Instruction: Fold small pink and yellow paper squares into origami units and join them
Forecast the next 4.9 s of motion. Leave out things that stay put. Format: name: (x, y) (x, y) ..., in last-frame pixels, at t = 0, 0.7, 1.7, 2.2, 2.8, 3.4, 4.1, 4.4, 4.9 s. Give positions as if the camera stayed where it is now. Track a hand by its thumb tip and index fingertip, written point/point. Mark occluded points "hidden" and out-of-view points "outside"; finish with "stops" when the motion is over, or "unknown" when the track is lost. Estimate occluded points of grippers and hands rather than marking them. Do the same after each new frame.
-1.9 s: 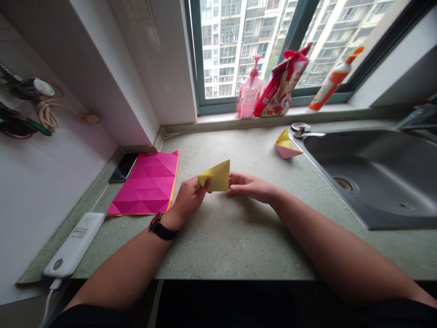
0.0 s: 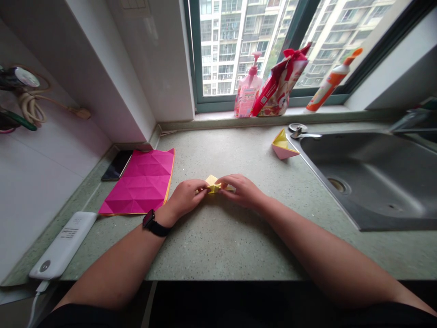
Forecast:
left hand: (208, 190)/(211, 193) (207, 190)/(206, 195) (211, 197)/(219, 194) (212, 198)/(218, 196) (206, 200)/(217, 200) (201, 207)/(199, 209) (215, 203)/(218, 190) (211, 196)/(214, 188) (212, 192)/(215, 184)
right hand: (219, 191)/(217, 189) (220, 189)/(223, 192) (220, 192)/(219, 187) (215, 198)/(216, 181) (230, 196)/(226, 172) (231, 195)/(225, 173) (228, 197)/(220, 179) (223, 199)/(214, 189) (221, 187)/(215, 182)

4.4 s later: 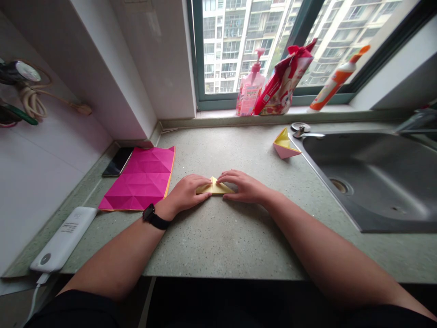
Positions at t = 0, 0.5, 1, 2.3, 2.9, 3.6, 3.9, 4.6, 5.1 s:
yellow origami paper boat: (214, 188) (214, 184) (216, 182) (219, 175) (210, 178) (208, 186) (215, 190) stops
left hand: (210, 194)/(214, 186) (211, 190)/(215, 182) (216, 193)/(217, 173) (210, 184)/(214, 176) (206, 181)/(201, 171) (212, 185)/(206, 190) (214, 188)/(213, 192) stops
right hand: (223, 197)/(214, 187) (220, 186)/(214, 181) (219, 186)/(214, 177) (225, 177)/(223, 172) (213, 184)/(212, 182) (212, 186)/(211, 189) (221, 188)/(218, 190) (224, 190)/(221, 191) (224, 188)/(222, 190)

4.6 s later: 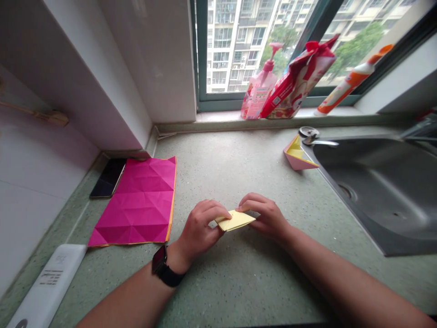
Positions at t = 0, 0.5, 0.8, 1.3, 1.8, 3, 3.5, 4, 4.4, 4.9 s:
yellow origami paper boat: (235, 220) (234, 218) (235, 217) (232, 217) (227, 214) (232, 209) (233, 211) (233, 202) (232, 186) (229, 202)
left hand: (227, 221)/(233, 221) (232, 222)/(232, 223) (233, 220)/(232, 223) (228, 216)/(229, 222) (227, 215)/(225, 216) (228, 218)/(223, 219) (233, 224)/(233, 225) (214, 201)/(208, 201) (199, 186)/(195, 189) (222, 214)/(223, 203)
right hand: (239, 214)/(236, 215) (240, 212)/(237, 215) (243, 211)/(239, 215) (239, 213)/(238, 217) (242, 208)/(241, 213) (239, 210)/(238, 208) (237, 220)/(237, 224) (256, 194)/(255, 196) (265, 179)/(265, 179) (255, 197)/(254, 197)

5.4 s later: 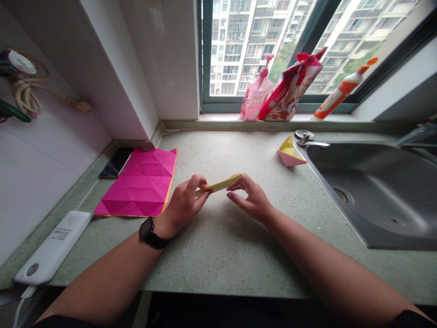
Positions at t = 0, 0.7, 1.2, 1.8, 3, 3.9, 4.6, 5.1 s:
yellow origami paper boat: (221, 185) (217, 200) (217, 203) (220, 195) (220, 192) (218, 201) (234, 190) (230, 185)
left hand: (209, 190)/(208, 184) (214, 195)/(217, 180) (218, 202)/(224, 195) (223, 212)/(229, 195) (220, 217)/(228, 203) (210, 236)/(214, 206) (217, 202)/(222, 205) (216, 201)/(220, 203)
right hand: (227, 193)/(228, 184) (229, 184)/(230, 173) (224, 195)/(217, 188) (230, 188)/(219, 182) (223, 185)/(216, 176) (226, 178)/(218, 168) (235, 182)/(228, 181) (252, 171)/(245, 171)

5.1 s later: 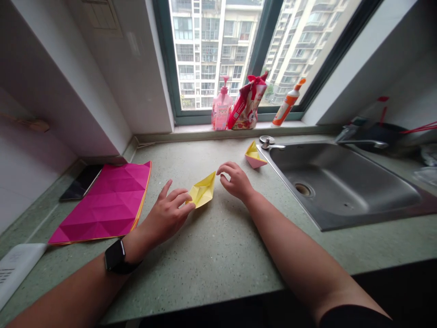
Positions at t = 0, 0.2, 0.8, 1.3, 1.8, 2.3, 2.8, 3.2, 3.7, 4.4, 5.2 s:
yellow origami paper boat: (202, 191) (203, 194) (206, 186) (311, 116) (284, 133) (268, 143) (259, 149) (259, 149) (258, 150) (254, 152) (254, 154)
left hand: (188, 209)/(193, 211) (188, 211)/(195, 213) (183, 197)/(179, 175) (194, 198)/(196, 186) (230, 180)/(232, 168) (241, 165)/(245, 152) stops
right hand: (222, 176)/(216, 177) (216, 181)/(210, 179) (210, 179)/(211, 181) (308, 122)/(299, 130) unknown

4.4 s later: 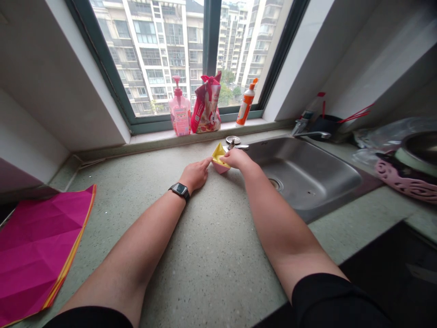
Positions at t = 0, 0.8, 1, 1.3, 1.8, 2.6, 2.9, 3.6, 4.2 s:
right hand: (219, 160)/(223, 165) (221, 156)/(224, 159) (220, 156)/(224, 160) (224, 158)/(225, 160) (223, 155)/(224, 157) stops

